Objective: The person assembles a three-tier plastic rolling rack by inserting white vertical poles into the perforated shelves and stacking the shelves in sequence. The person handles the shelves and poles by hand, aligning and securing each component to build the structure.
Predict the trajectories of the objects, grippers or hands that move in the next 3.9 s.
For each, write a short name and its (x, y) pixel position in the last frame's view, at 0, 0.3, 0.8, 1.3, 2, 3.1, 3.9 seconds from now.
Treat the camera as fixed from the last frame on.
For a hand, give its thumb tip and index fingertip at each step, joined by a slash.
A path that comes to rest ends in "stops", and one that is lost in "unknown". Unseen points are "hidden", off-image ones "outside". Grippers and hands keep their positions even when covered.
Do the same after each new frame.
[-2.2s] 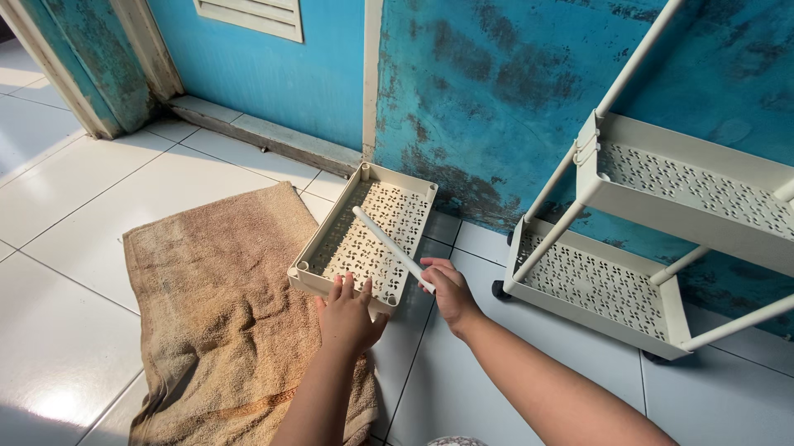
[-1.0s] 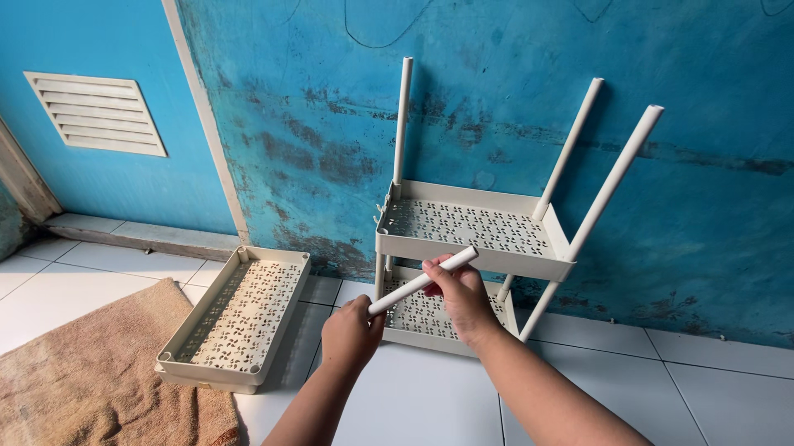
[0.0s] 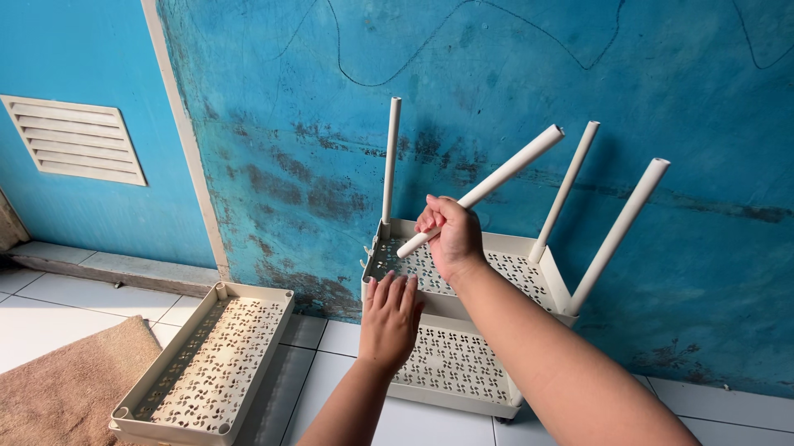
white plastic pole: (480, 191) (413, 196) (401, 208) (369, 202) (376, 201) (377, 198) (384, 195)
left hand: (421, 301)/(413, 271) (422, 311)/(407, 282) (422, 313)/(409, 286) (416, 317)/(413, 289) (384, 290)/(381, 287) (388, 291)/(387, 300) (391, 291)/(390, 294)
right hand: (432, 197)/(446, 221) (378, 208)/(395, 230) (368, 225)/(386, 242) (346, 229)/(366, 244) (350, 227)/(370, 240) (349, 204)/(360, 221) (358, 195)/(377, 217)

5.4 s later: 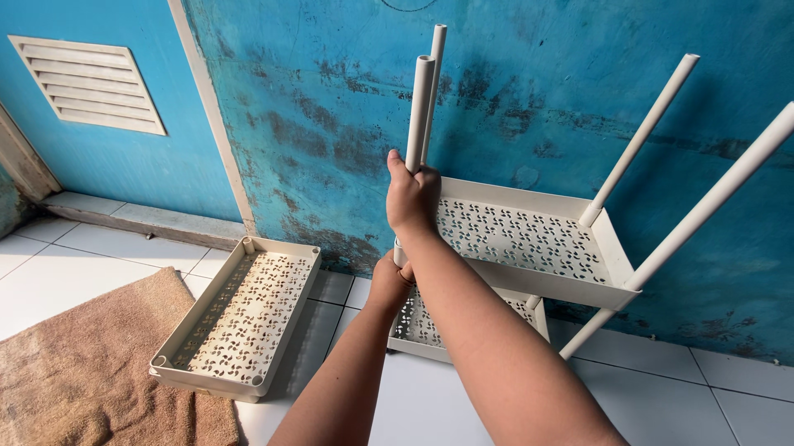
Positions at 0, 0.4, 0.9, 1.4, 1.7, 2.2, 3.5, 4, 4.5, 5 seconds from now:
white perforated shelf tray: (242, 313) (242, 313) (242, 313) (241, 312) (238, 314) (211, 314) (218, 91) (412, 56) outside outside
left hand: (426, 254)/(416, 255) (430, 273)/(410, 257) (249, 351)/(209, 346) (235, 372)/(215, 387) (227, 370)/(217, 379) (202, 383)/(205, 383) (86, 271)/(88, 275) (198, 201)/(205, 204) outside outside
right hand: (392, 149)/(395, 186) (388, 186)/(390, 208) (362, 246)/(406, 209) (286, 312)/(296, 265) (281, 368)/(284, 319) (302, 351)/(306, 306) (539, 74)/(515, 53) outside outside outside

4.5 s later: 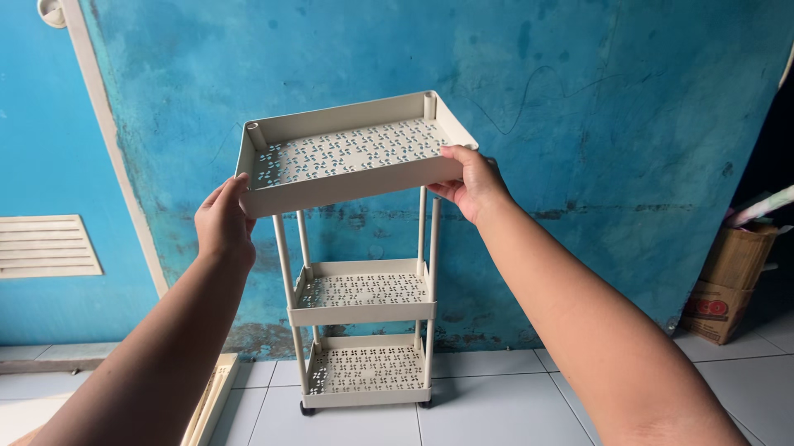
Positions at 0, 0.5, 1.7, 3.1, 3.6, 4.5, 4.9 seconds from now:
white perforated shelf tray: (354, 155) (381, 149) (357, 177) (357, 177) (356, 178) stops
left hand: (241, 179)/(244, 177) (291, 159)/(293, 147) (270, 181)/(279, 180) (272, 177)/(282, 198) (271, 179)/(282, 200) (267, 181)/(278, 199) (264, 180)/(277, 194)
right hand: (447, 148)/(442, 148) (467, 144)/(459, 149) (426, 169)/(424, 176) (442, 165)/(429, 185) (437, 162)/(424, 185) (434, 172)/(430, 182) (435, 175)/(419, 193)

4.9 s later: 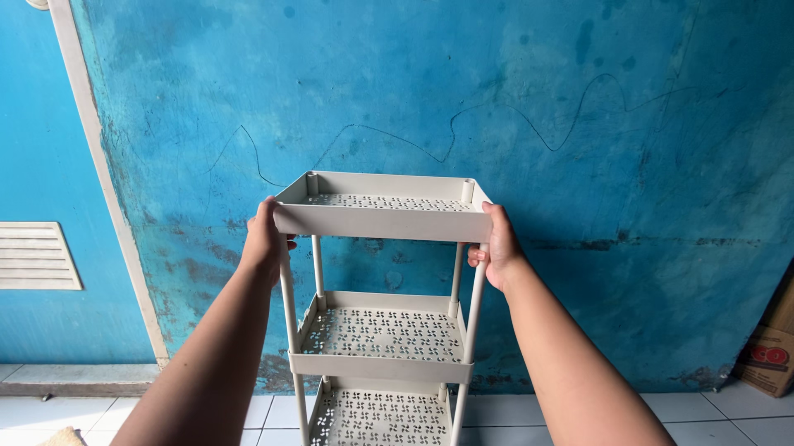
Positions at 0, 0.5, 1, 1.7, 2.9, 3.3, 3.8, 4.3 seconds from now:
white plastic pole: (288, 295) (251, 287) (236, 277) (247, 269) (247, 269) (245, 256) hidden hidden
white perforated shelf tray: (385, 207) (355, 216) (339, 222) (350, 222) (346, 223) (342, 224) (333, 227) (319, 227)
white tiered rolling rack: (382, 347) (368, 377) (352, 380) (358, 371) (353, 377) (349, 381) (342, 390) (329, 388)
left hand: (271, 199)/(285, 215) (377, 219)/(344, 184) (322, 236)/(335, 199) (341, 228)/(353, 203) (323, 231)/(339, 205) (310, 239)/(328, 208) (267, 238)/(294, 206) (251, 237)/(280, 205)
right hand: (487, 202)/(463, 223) (439, 248)/(424, 251) (466, 221)/(431, 248) (456, 200)/(434, 235) (448, 203)/(432, 235) (439, 206)/(424, 230) (420, 218)/(398, 248) (412, 224)/(401, 261)

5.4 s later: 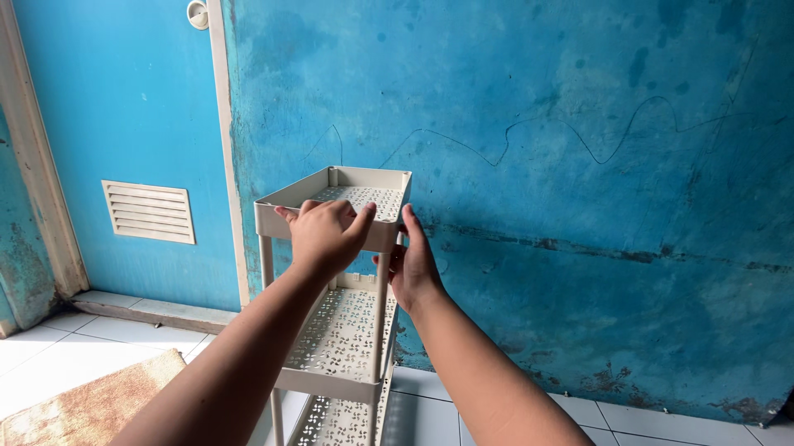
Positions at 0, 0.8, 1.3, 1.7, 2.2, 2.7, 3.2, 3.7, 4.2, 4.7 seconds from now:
white plastic pole: hidden (373, 249) (371, 245) (373, 245) (374, 245) (397, 258) (414, 257) (447, 248) (472, 243) (473, 239)
white perforated shelf tray: (344, 204) (334, 206) (331, 203) (331, 203) (330, 200) (342, 207) (351, 201) (396, 196) (425, 192) (428, 189)
white tiered rolling rack: (341, 337) (328, 339) (327, 331) (329, 330) (328, 322) (335, 337) (343, 317) (380, 296) (411, 291) (414, 286)
left hand: (373, 208)/(352, 226) (255, 185)/(261, 195) (248, 182)/(254, 194) (248, 184)/(254, 194) (240, 180)/(247, 188) (239, 204)/(250, 196) (246, 188)/(263, 193) (305, 179)/(321, 182) (345, 177)/(357, 179) (350, 175)/(362, 178)
right hand: (408, 211)/(388, 230) (454, 216)/(443, 224) (438, 184)/(420, 217) (433, 182)/(413, 211) (430, 187)/(418, 214) (450, 200)/(444, 218) (439, 203)/(440, 214) (477, 199)/(474, 209) (509, 197)/(498, 203) (513, 194)/(499, 197)

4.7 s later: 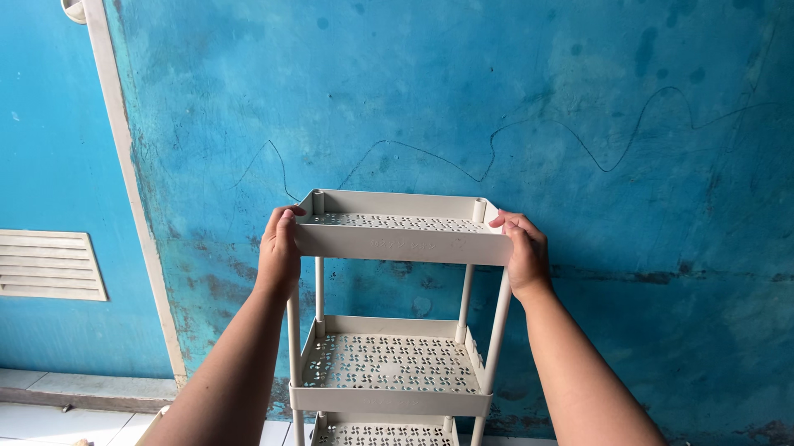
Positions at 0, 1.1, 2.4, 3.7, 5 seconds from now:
white plastic pole: (466, 294) (470, 294) hidden (389, 350) (320, 318)
white perforated shelf tray: (398, 227) (397, 224) (477, 288) (451, 276) (464, 268)
white tiered rolling rack: (390, 370) (390, 371) outside outside outside
left hand: (287, 216)/(306, 217) (287, 264)/(304, 265) (382, 412)/(381, 374) (358, 270)/(371, 312) (495, 291)/(523, 344)
right hand: (513, 226)/(495, 230) (508, 227)/(501, 221) (495, 317)/(514, 280) (559, 295)/(524, 326) (545, 354)/(572, 300)

